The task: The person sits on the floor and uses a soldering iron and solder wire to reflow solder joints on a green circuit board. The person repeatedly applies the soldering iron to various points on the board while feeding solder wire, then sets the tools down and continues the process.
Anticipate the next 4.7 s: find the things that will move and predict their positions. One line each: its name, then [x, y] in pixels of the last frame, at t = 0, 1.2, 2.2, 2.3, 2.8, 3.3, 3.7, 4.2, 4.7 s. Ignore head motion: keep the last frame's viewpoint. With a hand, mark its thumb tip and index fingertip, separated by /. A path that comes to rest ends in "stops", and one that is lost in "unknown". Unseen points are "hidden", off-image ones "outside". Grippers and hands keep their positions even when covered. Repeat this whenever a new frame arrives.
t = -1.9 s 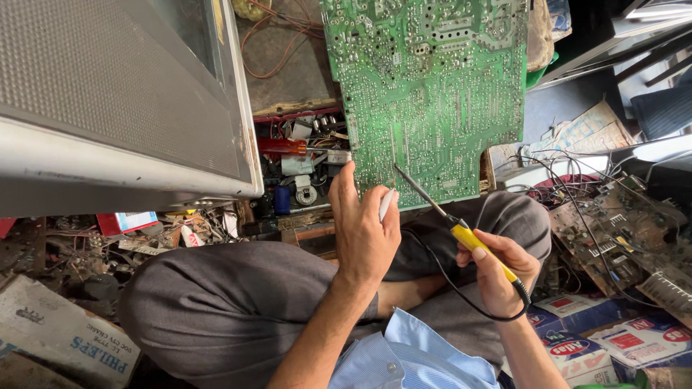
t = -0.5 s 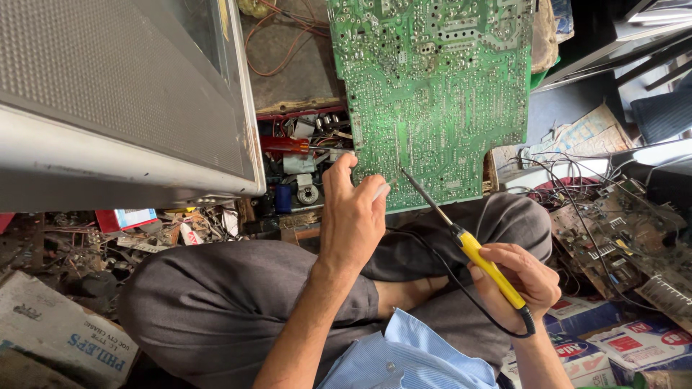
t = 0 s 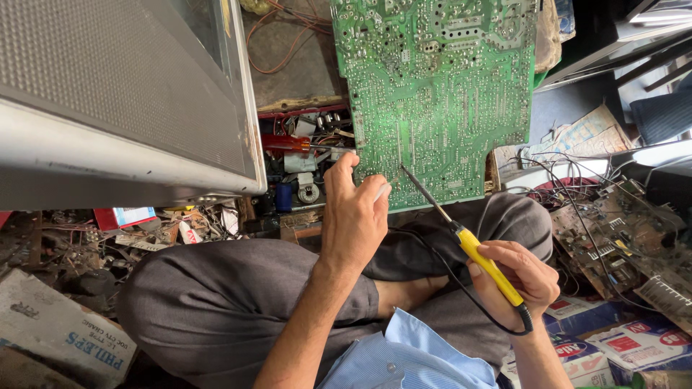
yellow-handled soldering iron: [467, 240] [466, 239] [466, 240] [466, 240] [466, 239] [467, 240] [466, 240] [522, 257] [526, 246]
small white solder wire spool: [382, 193] [382, 194] [390, 205] [391, 205] [390, 205] [390, 205] [389, 205] [359, 211] [359, 213]
left hand: [390, 189]/[382, 182] [389, 191]/[381, 180] [398, 200]/[392, 192] [399, 200]/[392, 192] [399, 200]/[392, 192] [399, 200]/[392, 193] [397, 200]/[392, 192] [382, 196]/[375, 189] [386, 201]/[377, 194]
right hand: [476, 259]/[484, 244] [473, 258]/[483, 243] [479, 255]/[481, 242] [480, 254]/[481, 242] [477, 256]/[480, 243] [477, 257]/[480, 244] [479, 260]/[483, 246] [541, 264]/[521, 265] [542, 256]/[525, 245]

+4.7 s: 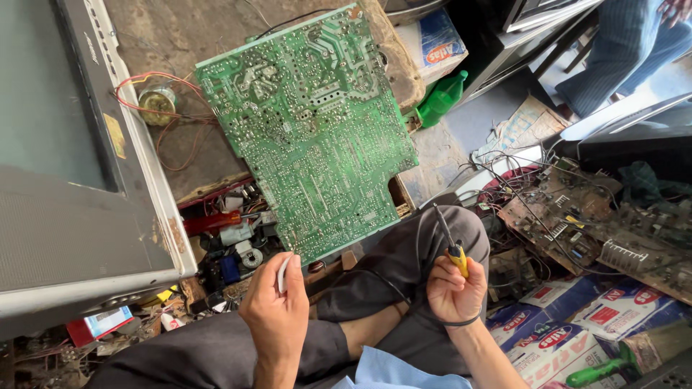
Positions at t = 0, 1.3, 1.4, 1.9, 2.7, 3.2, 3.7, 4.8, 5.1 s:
yellow-handled soldering iron: [456, 255] [447, 288] [406, 291] [335, 310] [337, 306] [336, 303] [320, 321] [327, 316] [329, 313]
small white solder wire spool: [283, 273] [213, 156] stops
left hand: [294, 258]/[287, 254] outside/[203, 367] outside/[180, 380] outside/[165, 386] outside/[169, 384] stops
right hand: [473, 259]/[454, 254] [474, 294]/[459, 279] [435, 306]/[427, 290] [356, 326]/[349, 310] [356, 319]/[350, 303] [354, 315]/[348, 300] [339, 339]/[332, 325] [345, 334]/[340, 318] [348, 330]/[343, 315]

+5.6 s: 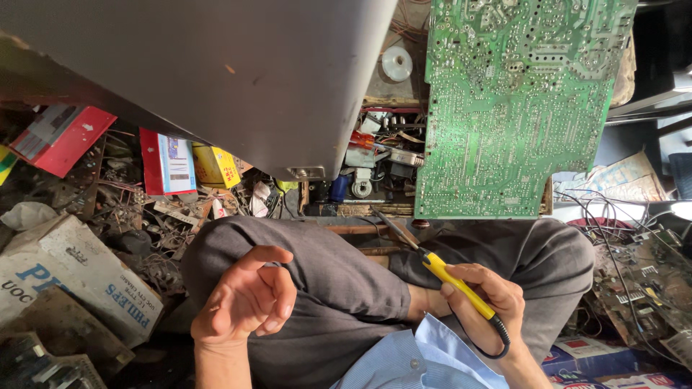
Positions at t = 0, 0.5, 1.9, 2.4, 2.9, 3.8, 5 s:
yellow-handled soldering iron: [436, 265] [436, 266] [540, 94] [534, 100] [533, 100] [551, 91] [534, 103]
right hand: [447, 286]/[451, 271] [448, 288]/[452, 271] [547, 135]/[553, 99] [539, 144]/[538, 112] [538, 143]/[538, 115] [559, 127]/[560, 101] [544, 138]/[539, 110]

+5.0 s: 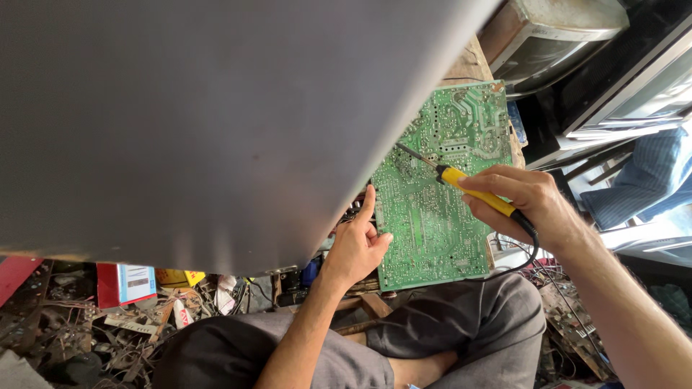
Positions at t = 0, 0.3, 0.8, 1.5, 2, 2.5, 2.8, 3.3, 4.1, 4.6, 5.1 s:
yellow-handled soldering iron: [455, 177] [457, 175] [458, 175] [457, 177] [454, 181] [454, 181] [456, 184] [544, 262] [553, 281] [545, 288] [548, 291]
small white solder wire spool: [349, 158] [349, 158] [349, 158] [349, 158] [349, 158] [349, 158] [349, 158] [349, 158] [344, 158] [338, 160] [335, 156]
left hand: [390, 238]/[367, 187] [390, 238]/[367, 187] [390, 237]/[367, 186] [390, 237]/[365, 186] [389, 236]/[365, 186] [391, 236]/[366, 184] [388, 236]/[365, 185] [387, 218]/[363, 182] [340, 155]/[313, 158] [335, 157]/[303, 161] [335, 155]/[299, 158]
right hand: [469, 202]/[459, 182] [470, 199]/[461, 181] [474, 200]/[466, 179] [471, 202]/[464, 184] [468, 207]/[458, 186] [465, 208]/[456, 189] [468, 208]/[461, 189] [549, 281]/[564, 266] [558, 305]/[570, 290] [551, 310]/[564, 295] [554, 314]/[566, 302]

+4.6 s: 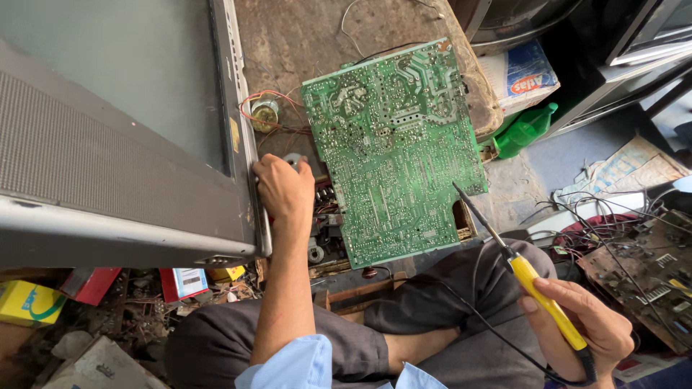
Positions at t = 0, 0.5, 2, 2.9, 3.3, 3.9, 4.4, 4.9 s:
yellow-handled soldering iron: [523, 270] [527, 273] [493, 287] [482, 286] [479, 291] [481, 293] [471, 293] [467, 294]
small white solder wire spool: [294, 162] [292, 159] [356, 271] [354, 265] [342, 256] [350, 253] [341, 246] hidden
left hand: [303, 158]/[274, 167] [304, 156]/[271, 165] [369, 282]/[359, 255] [378, 279]/[353, 250] [340, 250]/[360, 255] [363, 251]/[356, 243] [356, 241]/[352, 232] [365, 236]/[363, 227]
right hand: [531, 295]/[544, 278] [534, 299]/[547, 286] [498, 304]/[510, 294] [489, 306]/[498, 291] [486, 310]/[494, 296] [489, 313]/[496, 299] [481, 316]/[488, 298] [475, 316]/[482, 299]

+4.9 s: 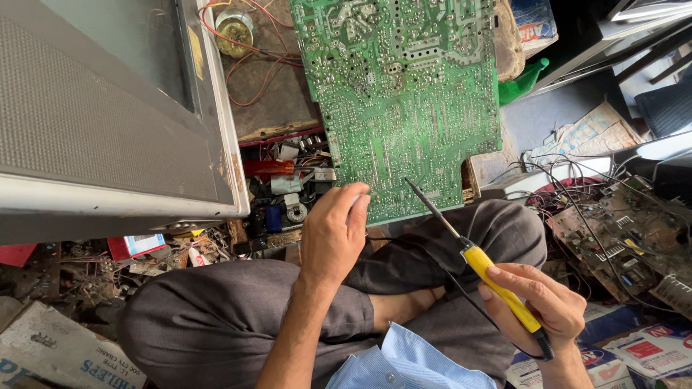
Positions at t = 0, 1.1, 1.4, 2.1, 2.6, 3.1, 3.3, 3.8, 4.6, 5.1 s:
yellow-handled soldering iron: [477, 259] [465, 261] [455, 259] [442, 249] [439, 248] [444, 248] [445, 249] [443, 249] [445, 251] [453, 246]
small white solder wire spool: hidden [355, 203] [353, 203] [355, 199] [355, 200] [362, 222] [368, 221] stops
left hand: [367, 196]/[364, 185] [369, 200]/[366, 196] [372, 197]/[366, 194] [367, 194]/[362, 190] [367, 195]/[362, 191] [369, 218]/[356, 206] [373, 221]/[360, 212] stops
right hand: [484, 283]/[495, 265] [473, 281]/[480, 266] [467, 281]/[470, 264] [452, 272]/[455, 255] [449, 272]/[449, 255] [456, 270]/[458, 252] [456, 268]/[460, 252] [454, 268]/[457, 254] [456, 269]/[461, 256] [468, 264]/[470, 250]

